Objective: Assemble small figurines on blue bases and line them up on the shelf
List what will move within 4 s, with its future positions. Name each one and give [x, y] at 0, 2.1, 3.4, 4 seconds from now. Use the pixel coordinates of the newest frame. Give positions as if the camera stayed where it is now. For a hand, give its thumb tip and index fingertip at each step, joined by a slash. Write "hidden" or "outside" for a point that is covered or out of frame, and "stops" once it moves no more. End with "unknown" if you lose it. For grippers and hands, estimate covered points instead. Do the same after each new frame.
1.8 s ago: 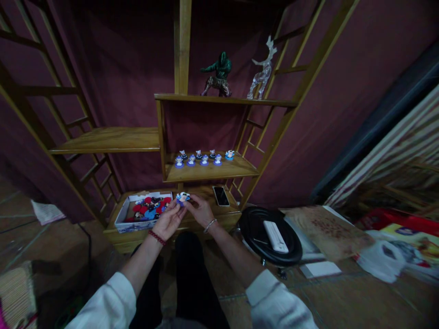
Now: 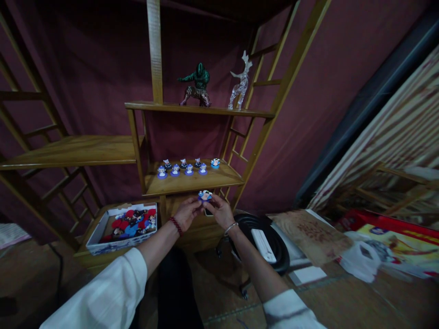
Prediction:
small white and blue figurine: [205, 195] hidden [221, 169] [221, 169]
dark blue round base: [204, 199] hidden [219, 173] [220, 173]
left hand: [203, 203]/[202, 198] [218, 188]/[218, 177] [213, 181]/[208, 172] [214, 177]/[210, 171]

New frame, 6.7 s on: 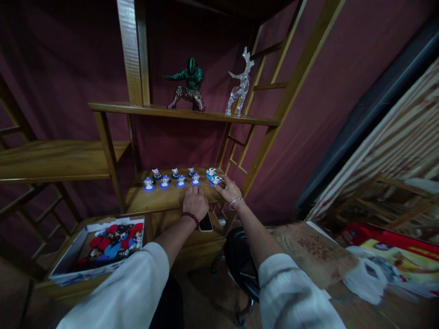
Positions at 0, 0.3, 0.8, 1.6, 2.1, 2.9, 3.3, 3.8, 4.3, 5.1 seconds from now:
small white and blue figurine: [216, 180] [216, 179] [216, 179] hidden hidden hidden hidden [214, 179] [214, 180] [203, 197]
dark blue round base: [215, 184] [215, 184] [213, 184] hidden hidden hidden [213, 184] [213, 185] [212, 186] [201, 206]
left hand: [204, 197]/[202, 195] [204, 198]/[203, 195] [204, 197]/[204, 194] [205, 197]/[204, 193] [205, 197]/[205, 192] [204, 197]/[204, 193] [204, 197]/[204, 194] [204, 197]/[204, 195] [204, 197]/[204, 195] [202, 209]/[202, 195]
right hand: [217, 185]/[221, 176] [226, 181]/[226, 175] [212, 179]/[215, 172] unknown

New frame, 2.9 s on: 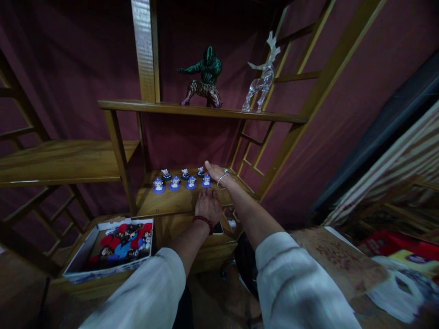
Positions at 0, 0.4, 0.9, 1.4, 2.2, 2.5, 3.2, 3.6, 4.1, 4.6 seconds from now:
small white and blue figurine: hidden hidden [226, 181] [226, 182] [217, 202] [209, 208] [177, 233] [162, 242] [155, 246] [151, 249]
dark blue round base: hidden [226, 187] [226, 187] [225, 189] [215, 212] [207, 219] [169, 244] [148, 250] [131, 249] hidden
left hand: [217, 201]/[216, 196] [217, 200]/[216, 197] [216, 200]/[216, 198] [217, 201]/[216, 199] [215, 214]/[215, 199] [207, 222]/[209, 203] [171, 247]/[176, 237] [154, 251]/[158, 245] [135, 253]/[139, 248] [130, 249]/[134, 246]
right hand: [204, 161]/[203, 171] [218, 167]/[217, 165] [223, 185]/[224, 179] [224, 188]/[223, 182] [212, 207]/[210, 203] [205, 214]/[204, 211] [176, 243]/[176, 240] [159, 250]/[160, 246] [151, 254]/[152, 248] [147, 258]/[148, 249]

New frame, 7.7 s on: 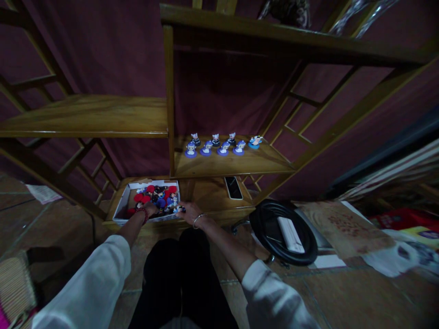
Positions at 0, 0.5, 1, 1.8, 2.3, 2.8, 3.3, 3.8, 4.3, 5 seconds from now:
small white and blue figurine: [180, 209] [179, 209] [179, 208] [188, 210] [190, 213] [197, 212] [198, 210] [202, 209] stops
light blue round base: hidden hidden [162, 200] [178, 209] [183, 218] [190, 218] [192, 218] [197, 219] stops
right hand: [177, 214]/[176, 208] [178, 215]/[176, 208] [175, 214]/[175, 207] [183, 216]/[183, 210] [186, 219]/[186, 212] [194, 217]/[192, 213] [196, 214]/[195, 208] [202, 213]/[199, 207] stops

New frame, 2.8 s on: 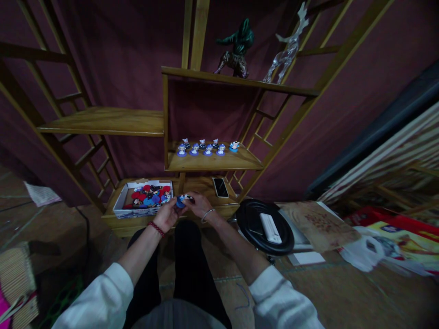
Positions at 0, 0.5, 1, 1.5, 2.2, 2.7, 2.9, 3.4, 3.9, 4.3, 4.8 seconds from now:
light blue round base: [180, 203] [182, 202] [186, 201] [187, 200] stops
left hand: [177, 198]/[179, 197] [178, 199]/[181, 197] [182, 203]/[184, 197] [184, 203]/[185, 198] [185, 202]/[186, 198] stops
right hand: [184, 201]/[182, 198] [185, 197]/[184, 194] [190, 197]/[188, 193] stops

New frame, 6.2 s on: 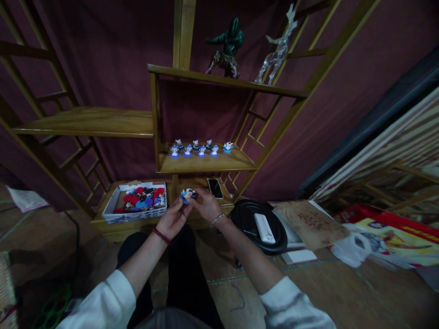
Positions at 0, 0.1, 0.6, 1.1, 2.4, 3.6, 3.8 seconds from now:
small white and blue figurine: [189, 193] [190, 192] [196, 192] [201, 189] [225, 179] [239, 160] [239, 159]
light blue round base: [186, 198] [187, 198] [194, 198] [201, 194] [223, 184] [238, 163] [237, 162]
left hand: [183, 201]/[183, 196] [185, 200]/[185, 195] [191, 199]/[191, 194] [198, 195]/[199, 190] [220, 187]/[221, 182] [234, 173]/[241, 167] [235, 171]/[240, 167]
right hand: [188, 199]/[189, 193] [190, 198]/[190, 193] [196, 196]/[197, 193] [199, 198]/[201, 188] [222, 188]/[223, 178] [236, 167]/[240, 156] [236, 165]/[240, 154]

